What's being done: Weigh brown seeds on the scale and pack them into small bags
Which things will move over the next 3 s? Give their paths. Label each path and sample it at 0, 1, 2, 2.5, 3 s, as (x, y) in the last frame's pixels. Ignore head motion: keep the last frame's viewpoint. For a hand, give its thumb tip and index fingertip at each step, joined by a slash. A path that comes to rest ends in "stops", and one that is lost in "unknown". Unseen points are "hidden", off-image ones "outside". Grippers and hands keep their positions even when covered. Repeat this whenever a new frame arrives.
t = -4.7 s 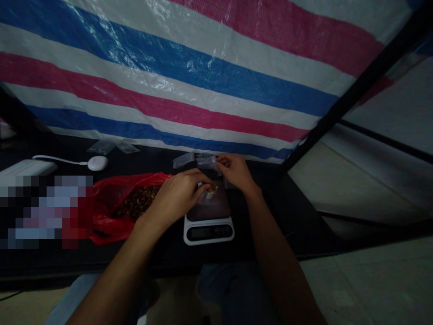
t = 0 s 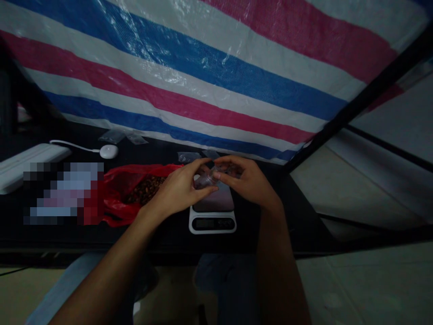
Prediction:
small clear zip bag: (205, 178) (205, 177) (252, 174) (247, 195) (247, 201)
small portion of brown seeds: (210, 176) (196, 171) (247, 176) hidden hidden
left hand: (216, 188)/(212, 160) (205, 179)/(204, 153) (166, 173)/(171, 174) (165, 161)/(172, 144) (170, 196)/(181, 187)
right hand: (214, 175)/(212, 163) (216, 190)/(212, 179) (262, 167)/(257, 169) (258, 200)/(253, 204) (251, 197)/(246, 198)

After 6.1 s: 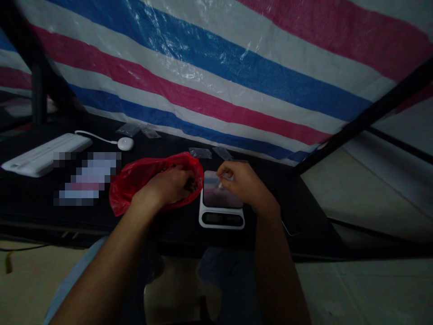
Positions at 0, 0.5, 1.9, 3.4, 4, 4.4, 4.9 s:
left hand: (188, 189)/(192, 185) (179, 187)/(187, 181) (178, 182)/(184, 183) (227, 177)/(233, 178) (229, 179)/(238, 175) (232, 177)/(242, 165) (209, 178)/(218, 174)
right hand: (222, 179)/(214, 177) (202, 177)/(195, 178) (224, 169)/(218, 167) (233, 178)/(228, 178) (231, 180)/(229, 181) (234, 174)/(230, 179) (215, 193)/(211, 196)

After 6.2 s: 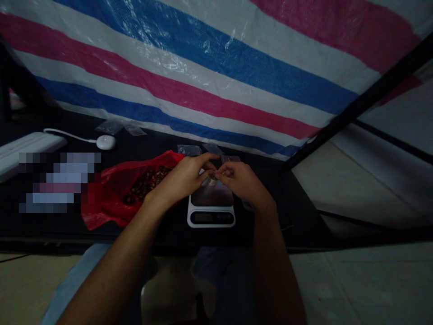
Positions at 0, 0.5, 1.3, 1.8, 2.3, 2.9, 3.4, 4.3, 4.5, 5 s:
small clear zip bag: (249, 203) (249, 203) (249, 203) (249, 203) (249, 203) (249, 203) (247, 192) (257, 178) (237, 177) (203, 170)
left hand: (213, 170)/(222, 158) (164, 191)/(172, 191) (215, 167)/(222, 170) (218, 172)/(226, 171) (200, 171)/(206, 167) (215, 169)/(220, 163) (212, 170)/(220, 164) (229, 175)/(229, 156) (241, 197)/(241, 150) (207, 174)/(207, 150)
right hand: (217, 176)/(216, 178) (219, 168)/(218, 174) (222, 168)/(221, 174) (224, 171)/(221, 175) (224, 177)/(220, 179) (223, 173)/(218, 173) (245, 207)/(244, 195) (264, 173)/(259, 172) (244, 170)/(239, 166) (223, 156)/(221, 155)

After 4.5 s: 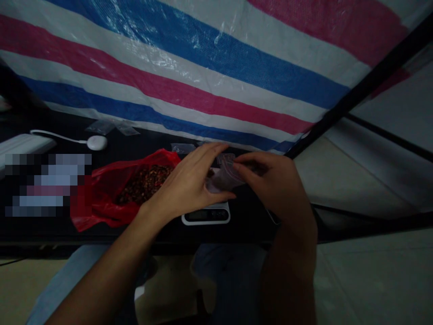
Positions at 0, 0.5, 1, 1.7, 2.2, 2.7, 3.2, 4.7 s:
small clear zip bag: (225, 173) (193, 168) (188, 177) (196, 176) (199, 174) (201, 173) (200, 174) (185, 170)
small portion of brown seeds: (208, 173) (208, 173) (210, 173) (205, 173) (201, 173) (194, 175) (190, 165) (183, 176)
left hand: (233, 193)/(232, 147) (199, 172)/(199, 147) (197, 181)/(197, 160) (202, 183)/(202, 160) (205, 181)/(203, 154) (203, 180)/(200, 149) (195, 181)/(192, 142) (186, 157)/(185, 161)
right hand: (236, 166)/(230, 163) (214, 153)/(212, 152) (209, 183)/(208, 171) (208, 179)/(199, 171) (198, 172)/(195, 165) (206, 177)/(202, 163) (207, 183)/(205, 167) (202, 167)/(203, 169)

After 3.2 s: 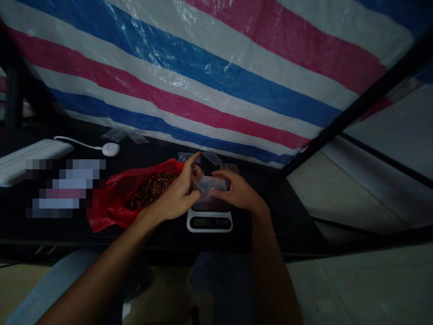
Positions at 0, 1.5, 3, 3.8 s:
small clear zip bag: (206, 183) (196, 179) (248, 167) (231, 174)
red plastic bag of brown seeds: (136, 194) (136, 194) (151, 194) (147, 194)
small portion of brown seeds: (197, 174) (191, 184) hidden hidden
left hand: (201, 190)/(200, 153) (197, 168)/(194, 171) (157, 170)/(148, 156) (142, 178)/(150, 167)
right hand: (211, 192)/(210, 177) (210, 177)/(210, 179) (253, 165)/(251, 164) (178, 174)/(186, 148)

